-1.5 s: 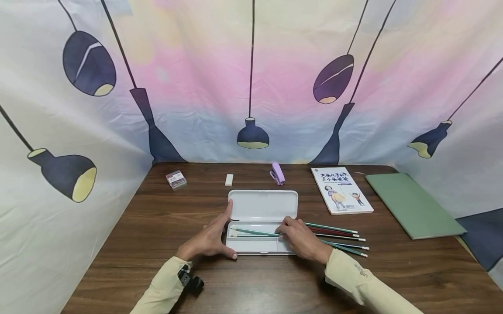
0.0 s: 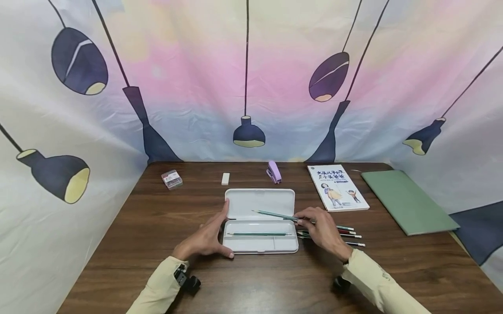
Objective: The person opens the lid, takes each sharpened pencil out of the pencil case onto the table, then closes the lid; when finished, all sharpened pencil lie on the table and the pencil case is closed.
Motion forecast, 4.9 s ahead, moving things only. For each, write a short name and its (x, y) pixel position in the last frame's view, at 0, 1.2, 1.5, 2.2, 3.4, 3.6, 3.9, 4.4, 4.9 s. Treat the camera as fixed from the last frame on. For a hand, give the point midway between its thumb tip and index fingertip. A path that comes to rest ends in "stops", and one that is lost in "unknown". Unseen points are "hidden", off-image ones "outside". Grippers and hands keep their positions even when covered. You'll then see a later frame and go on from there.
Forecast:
teal pencil: (281, 216) (328, 243) (330, 247) stops
teal pencil: (256, 234) (256, 234) (256, 234) (256, 234) (257, 236) (258, 236) (259, 235) (267, 221) (279, 217)
right hand: (291, 221) (341, 247) (343, 249) (314, 228) (271, 237) (272, 238) (274, 237) (281, 225) (290, 222)

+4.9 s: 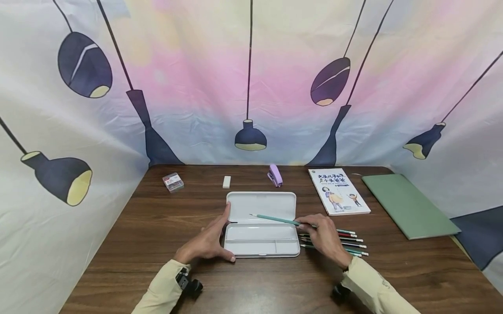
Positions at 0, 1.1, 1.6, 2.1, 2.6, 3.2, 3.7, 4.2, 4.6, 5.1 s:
teal pencil: (281, 220) (328, 248) (331, 251) (336, 252) stops
black and white pencil: hidden hidden hidden hidden hidden hidden (259, 241) (261, 237) (273, 218) (295, 216)
right hand: (292, 225) (338, 252) (342, 256) (343, 255) (311, 235) (275, 244) (277, 243) (278, 237) (288, 222) (309, 222)

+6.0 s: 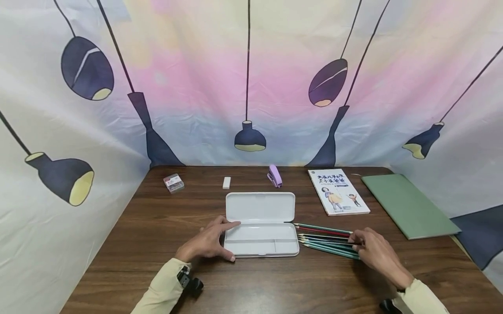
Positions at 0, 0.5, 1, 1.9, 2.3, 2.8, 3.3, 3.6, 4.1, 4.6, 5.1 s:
black and white pencil: (332, 241) (337, 261) (337, 259) (335, 260) (330, 247) (309, 225) (275, 222) (266, 222) (259, 232) stops
left hand: (231, 241) (229, 231) (224, 228) stops
right hand: (349, 247) (358, 262) (359, 265) (347, 265) (347, 256) (311, 229) (280, 224) (272, 226) (263, 232) (268, 230) (300, 225)

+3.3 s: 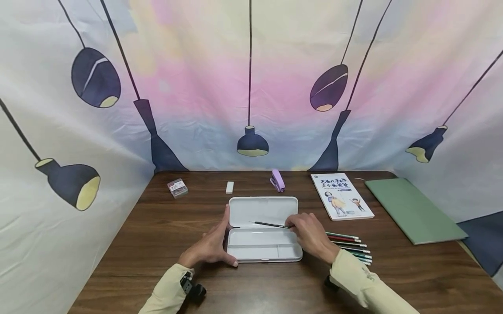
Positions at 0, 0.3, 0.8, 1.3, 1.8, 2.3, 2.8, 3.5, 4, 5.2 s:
teal pencil: (343, 255) (343, 255) (343, 255) (343, 255) (343, 255) (343, 255) (343, 255) (338, 252) (333, 235) (269, 236)
black and white pencil: (277, 226) (269, 226) (262, 236) stops
right hand: (283, 229) (275, 230) (266, 236) (271, 234) (303, 229) (328, 244) (333, 256) (338, 258) (332, 240) (265, 236)

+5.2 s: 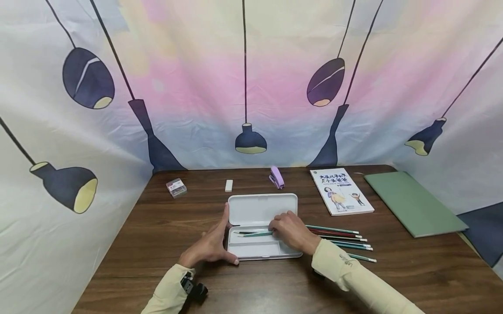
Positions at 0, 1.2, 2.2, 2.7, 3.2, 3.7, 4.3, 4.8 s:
teal pencil: (340, 244) (340, 244) (340, 244) (337, 247) (332, 230) (301, 220) (269, 223) (262, 231)
right hand: (265, 233) (282, 229) (337, 252) (338, 251) (332, 236) (301, 222) (269, 227) (259, 233)

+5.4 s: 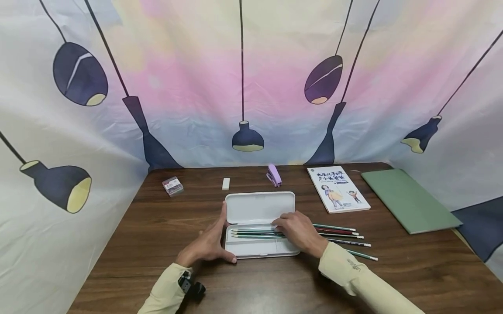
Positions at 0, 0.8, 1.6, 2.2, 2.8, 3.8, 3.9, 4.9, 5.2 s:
dark blue pencil: (339, 242) (339, 242) (338, 241) (333, 229) (287, 217) (263, 227) stops
right hand: (269, 228) (326, 235) (334, 243) (327, 233) (283, 216) (263, 224) (267, 222) (334, 247) (343, 248)

